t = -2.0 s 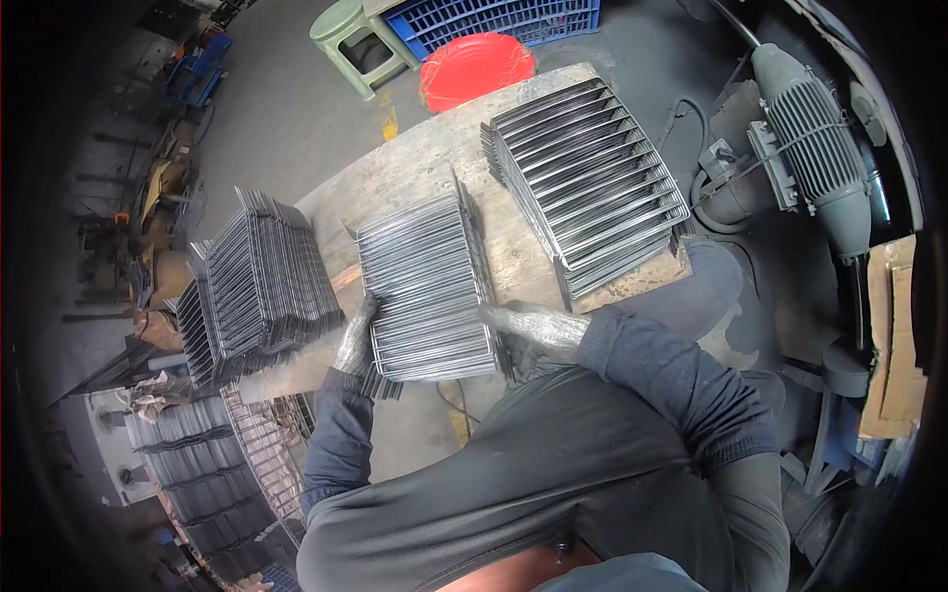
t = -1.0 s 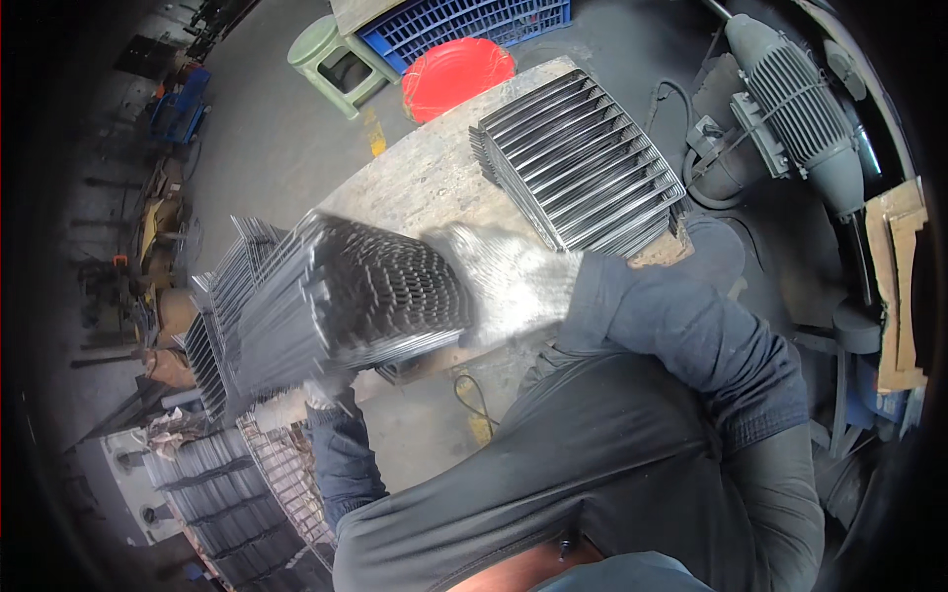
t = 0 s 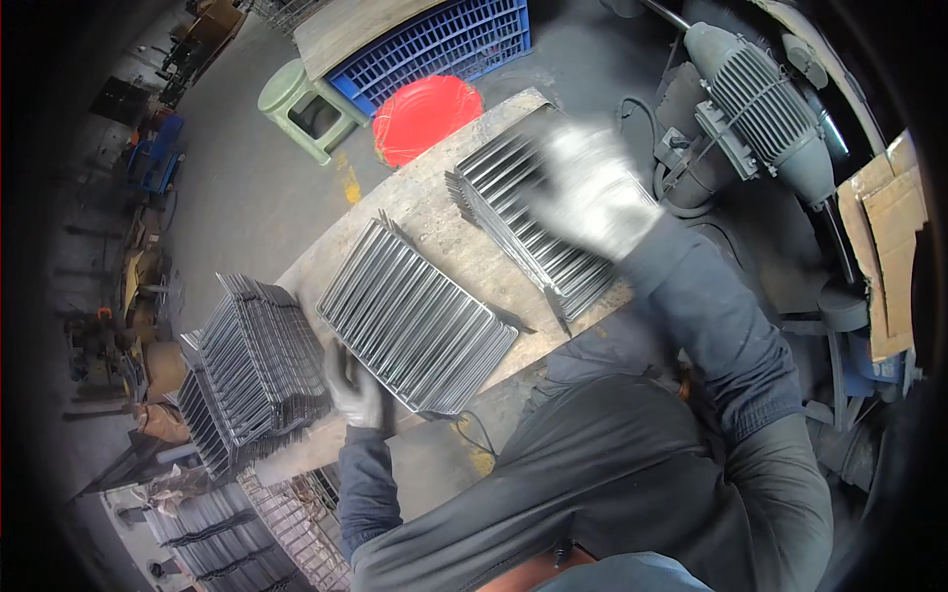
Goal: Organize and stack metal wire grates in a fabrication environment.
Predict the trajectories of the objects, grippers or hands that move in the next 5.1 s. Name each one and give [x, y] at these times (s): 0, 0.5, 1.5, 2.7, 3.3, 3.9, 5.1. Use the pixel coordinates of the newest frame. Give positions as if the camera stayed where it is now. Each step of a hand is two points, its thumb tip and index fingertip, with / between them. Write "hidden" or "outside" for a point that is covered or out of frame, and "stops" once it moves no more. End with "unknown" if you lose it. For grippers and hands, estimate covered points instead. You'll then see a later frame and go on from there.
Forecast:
stack of metal wire grates: [412, 318] [418, 300] [438, 292] [469, 298] stops
stack of metal wire grates: [530, 215] [557, 209] [558, 208] [546, 213] [598, 150] [537, 198] [537, 185]
left hand: [369, 354]/[343, 337] [357, 298]/[373, 287] [365, 242]/[337, 235] [489, 180]/[512, 188] [559, 98]/[563, 112] [522, 146]/[521, 147] [773, 276]/[778, 294]
right hand: [542, 184]/[545, 136] [618, 188]/[604, 194] [616, 185]/[613, 187] [597, 174]/[568, 177] [655, 182]/[625, 171] [570, 243]/[546, 237] [762, 283]/[757, 270]

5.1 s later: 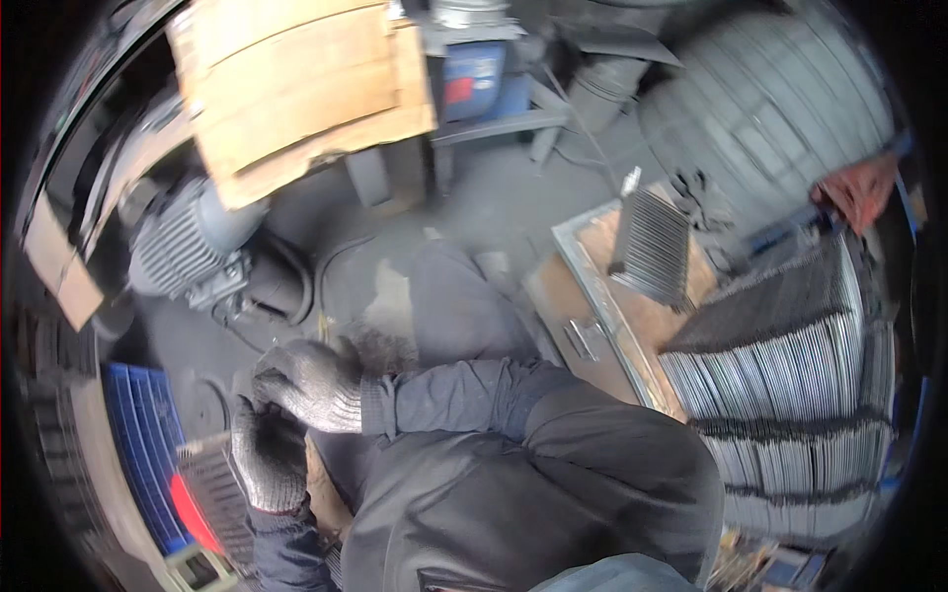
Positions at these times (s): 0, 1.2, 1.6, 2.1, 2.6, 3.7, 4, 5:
gray work glove: [270, 451] [285, 494] [226, 480] [233, 490] stops
disposable face mask: hidden hidden hidden hidden hidden [315, 405] [413, 294] [408, 311]
left hand: [251, 395]/[274, 376] [312, 533]/[289, 505] [326, 514]/[322, 488] [326, 412]/[317, 396] [172, 414]/[203, 425] [196, 413]/[217, 408] [280, 309]/[295, 317] [339, 264]/[340, 274]
right hand: [271, 385]/[269, 375] [199, 452]/[204, 433] [192, 486]/[171, 453] [297, 358]/[289, 334] [309, 332]/[308, 318] [341, 317]/[338, 307] [315, 329]/[311, 322] [335, 325]/[335, 319]

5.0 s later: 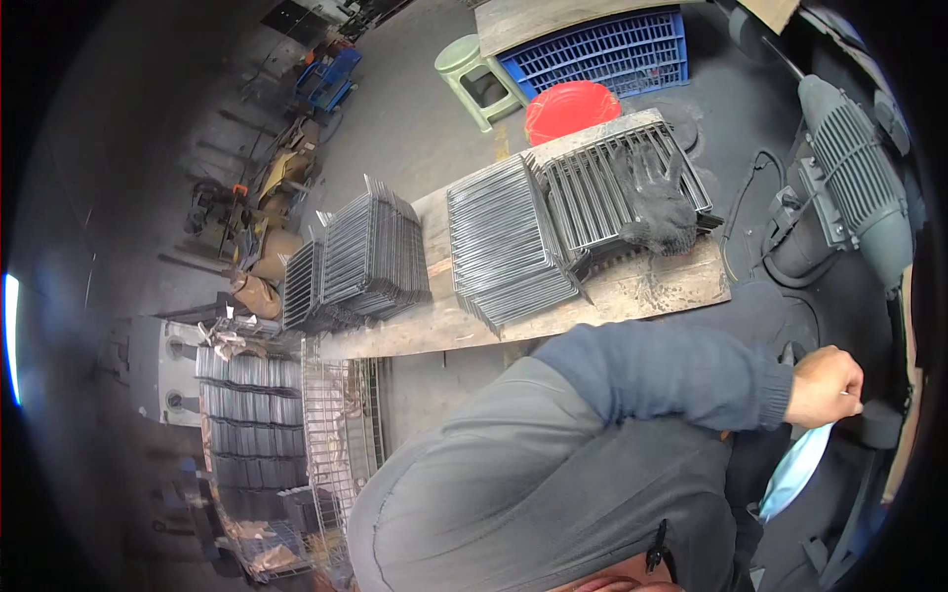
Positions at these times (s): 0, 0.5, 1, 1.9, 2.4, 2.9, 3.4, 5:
disposable face mask: [795, 468] [567, 328] [427, 243] [414, 186] [413, 195] [420, 212] [437, 210] [448, 198]
left hand: [850, 412]/[843, 408] [498, 261]/[502, 264] [360, 191]/[368, 197] [356, 165]/[350, 172] [366, 179]/[360, 184] [362, 167]/[353, 171] [428, 218]/[433, 202] [437, 200]/[439, 189]
right hand: [774, 327]/[776, 323] [778, 339]/[781, 338] [774, 341]/[778, 339] [772, 347]/[778, 349] [768, 347]/[774, 349] [768, 352]/[776, 350] [763, 349]/[770, 346] [753, 354]/[762, 352]

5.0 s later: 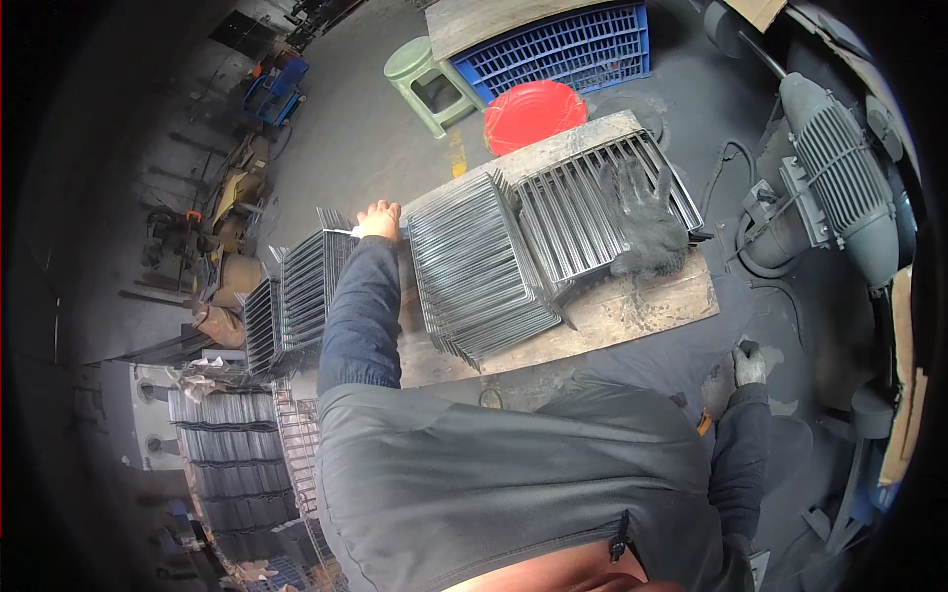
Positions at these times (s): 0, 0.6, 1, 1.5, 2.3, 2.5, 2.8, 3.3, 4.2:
disposable face mask: [403, 223] [348, 228] [360, 242] [348, 244] [374, 248] stops
left hand: [392, 227]/[392, 214] [385, 225]/[385, 216] [390, 242]/[389, 235] [382, 230]/[380, 223] [849, 373]/[870, 358] [850, 345]/[871, 326] [825, 278]/[843, 246] [871, 428]/[885, 415] [739, 434]/[746, 393]
right hand: [735, 348]/[742, 344] [733, 345]/[742, 341] [735, 345]/[743, 341] [735, 341]/[745, 335] [750, 374]/[764, 370] [719, 349]/[735, 344] [616, 282]/[635, 271] [657, 339]/[676, 337] [737, 398]/[748, 400]

